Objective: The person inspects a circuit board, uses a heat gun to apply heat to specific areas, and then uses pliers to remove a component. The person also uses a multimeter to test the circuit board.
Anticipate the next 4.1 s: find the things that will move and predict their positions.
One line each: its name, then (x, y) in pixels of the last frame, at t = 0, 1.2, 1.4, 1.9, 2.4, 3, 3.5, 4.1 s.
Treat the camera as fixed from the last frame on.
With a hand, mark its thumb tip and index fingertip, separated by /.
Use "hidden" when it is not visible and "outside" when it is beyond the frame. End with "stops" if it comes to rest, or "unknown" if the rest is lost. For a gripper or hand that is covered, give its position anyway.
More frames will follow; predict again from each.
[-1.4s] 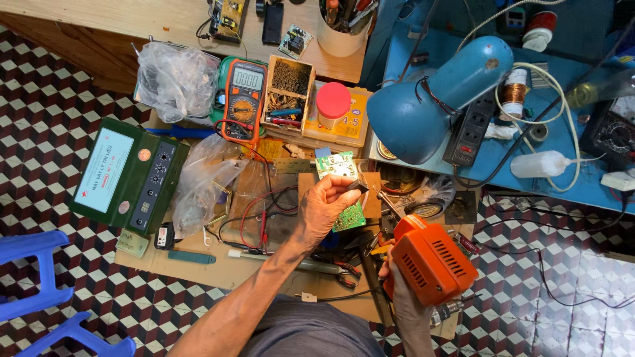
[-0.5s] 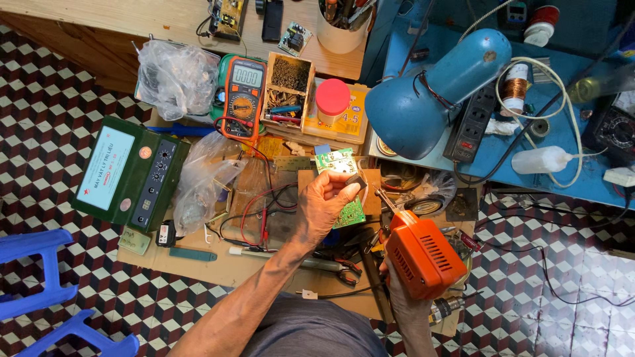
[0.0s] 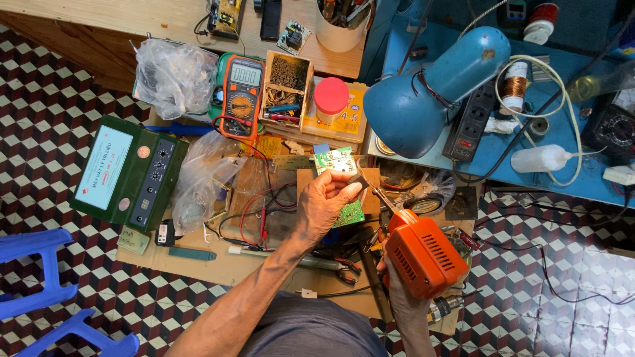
orange soldering gun: (424, 255) (427, 252) (425, 250) (426, 253) (475, 294) (460, 290) (433, 256) (445, 269)
small black component: (358, 180) (362, 189) (363, 188) (363, 189) (351, 206) (318, 226) (314, 253) (353, 241)
left hand: (356, 189)/(354, 182) (358, 193)/(360, 183) (359, 193)/(361, 183) (361, 194)/(360, 181) (350, 214)/(350, 200) (312, 236)/(310, 223) (312, 259)/(308, 247) (348, 249)/(346, 235)
right hand: (384, 260)/(386, 249) (389, 250)/(388, 244) (386, 252)/(388, 243) (386, 251)/(387, 245) (435, 274)/(444, 273) (456, 313)/(485, 313) (429, 275)/(455, 274) (447, 287)/(473, 286)

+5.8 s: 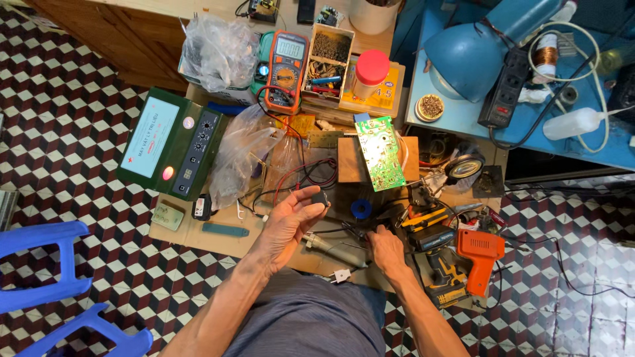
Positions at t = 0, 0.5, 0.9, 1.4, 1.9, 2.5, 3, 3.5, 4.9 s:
small black component: (319, 199) (362, 162) (383, 148) (411, 119) (418, 108) (419, 105) (421, 102) (422, 101) (408, 119)
red-handled needle-nose pliers: (359, 236) (417, 268) (402, 268) (448, 216) (423, 211) (424, 204) (426, 203) (425, 204) (444, 168)
left hand: (317, 208)/(316, 190) (362, 168)/(362, 153) (380, 154)/(386, 140) (408, 125)/(411, 115) (408, 110)/(415, 100) (417, 109)/(422, 100) (423, 106)/(425, 97) (425, 106)/(426, 95) (402, 114)/(406, 111)
right hand: (368, 242)/(369, 238) (425, 284)/(423, 278) (414, 275)/(414, 278) (459, 242)/(441, 227) (425, 221)/(416, 217) (422, 212)/(411, 205) (424, 210)/(413, 203) (424, 212)/(413, 204) (445, 184)/(435, 177)

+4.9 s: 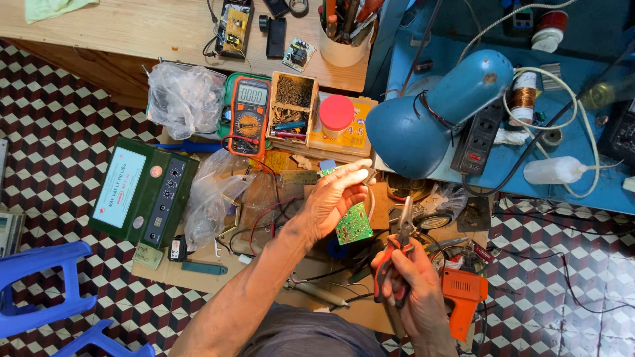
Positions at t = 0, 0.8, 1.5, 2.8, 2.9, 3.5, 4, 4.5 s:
small black component: (369, 175) (381, 190) (380, 190) (373, 190) stops
red-handled needle-nose pliers: (402, 239) (387, 242) (391, 240) (380, 243) stops
left hand: (360, 172)/(369, 163) (370, 190)/(379, 180) (373, 191)/(381, 182) (362, 187)/(374, 186) stops
right hand: (404, 256)/(396, 242) (387, 253)/(370, 249) (393, 250)/(375, 253) (381, 251)/(366, 254) (381, 251)/(366, 255) (383, 248)/(367, 252) stops

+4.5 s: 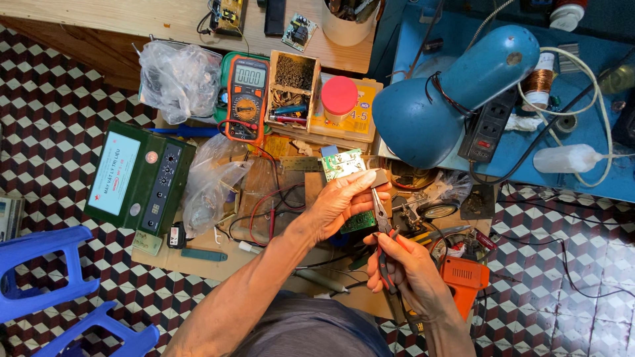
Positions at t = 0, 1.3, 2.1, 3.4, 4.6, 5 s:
small black component: (380, 178) (382, 223) (381, 171) (387, 159) (344, 182) (321, 186)
red-handled needle-nose pliers: (383, 229) (411, 218) (388, 227) (375, 264) (368, 269) (368, 269)
left hand: (367, 175)/(381, 174) (375, 238)/(368, 227) (387, 182)/(377, 160) (392, 170)/(382, 150) (349, 193)/(343, 175) (328, 197)/(321, 176)
right hand: (388, 236)/(369, 243) (395, 220)/(390, 210) (382, 226)/(394, 215) (374, 265)/(384, 258) (516, 197)/(512, 190) (500, 200)/(498, 191)

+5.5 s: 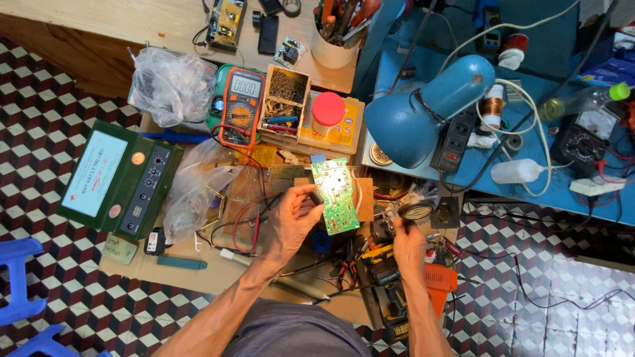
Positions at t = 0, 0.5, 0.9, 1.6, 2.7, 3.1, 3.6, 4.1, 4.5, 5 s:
small black component: (316, 197) (346, 182) (362, 183) (367, 189) (367, 186) (313, 186) (298, 197) (261, 225) (200, 188) (159, 239)
magnifying glass with clip stand: (416, 211) (486, 207) (388, 196) (367, 193) (363, 191) (437, 226) (418, 227) (416, 225) (394, 233) (394, 233)
left hand: (323, 208)/(316, 188) (348, 193)/(343, 174) (364, 195)/(360, 172) (370, 201)/(352, 187) (374, 203)/(353, 178) (311, 189)/(310, 186) (287, 200)/(296, 202) (262, 228)/(260, 219) (197, 191)/(205, 195) (149, 234)/(167, 232)
right hand: (398, 220)/(402, 225) (442, 235)/(438, 222) (379, 240)/(374, 233) (362, 237)/(362, 221) (362, 236)/(361, 221) (412, 245)/(412, 250) (400, 226)/(407, 233) (395, 235)/(411, 232) (330, 276)/(334, 270) (259, 241)/(270, 239)

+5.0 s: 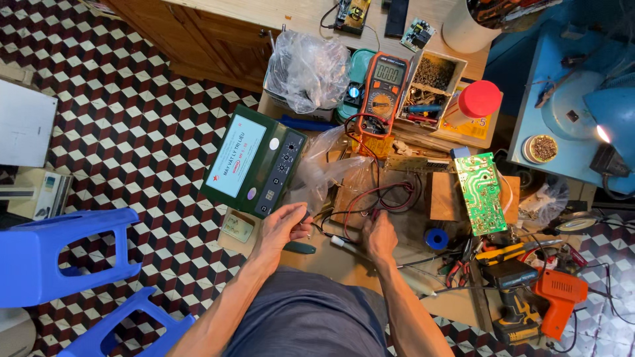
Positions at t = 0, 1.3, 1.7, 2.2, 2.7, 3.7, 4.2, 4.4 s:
red multimeter probe: (374, 214) (458, 287) (435, 253) (424, 207) (413, 197) (403, 207) (406, 210) (406, 213)
black multimeter probe: (335, 237) (336, 225) (366, 235) (416, 186) (404, 179) (395, 187) (398, 192) (398, 192)
left hand: (302, 208)/(307, 206) (356, 245)/(356, 245) (366, 237)/(362, 231) (383, 116)/(377, 109) (379, 105)/(368, 106) (377, 102)/(369, 109) stops
right hand: (367, 221)/(377, 219) (449, 271)/(434, 266) (425, 241)/(416, 236) (417, 200)/(404, 196) (409, 190)/(394, 188) (400, 195)/(386, 194) (401, 199)/(387, 198) (402, 201)/(388, 200)

